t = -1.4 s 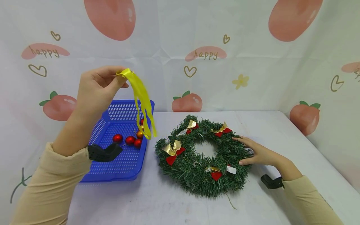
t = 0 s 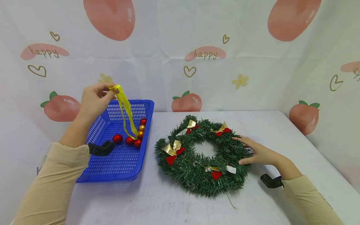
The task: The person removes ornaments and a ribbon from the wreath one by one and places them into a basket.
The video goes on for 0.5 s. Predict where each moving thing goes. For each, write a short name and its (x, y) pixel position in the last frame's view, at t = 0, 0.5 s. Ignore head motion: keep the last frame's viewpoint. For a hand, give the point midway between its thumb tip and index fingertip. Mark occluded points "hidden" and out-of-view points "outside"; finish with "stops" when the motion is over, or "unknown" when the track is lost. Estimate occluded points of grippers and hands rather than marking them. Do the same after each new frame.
left hand: (113, 88) (117, 97)

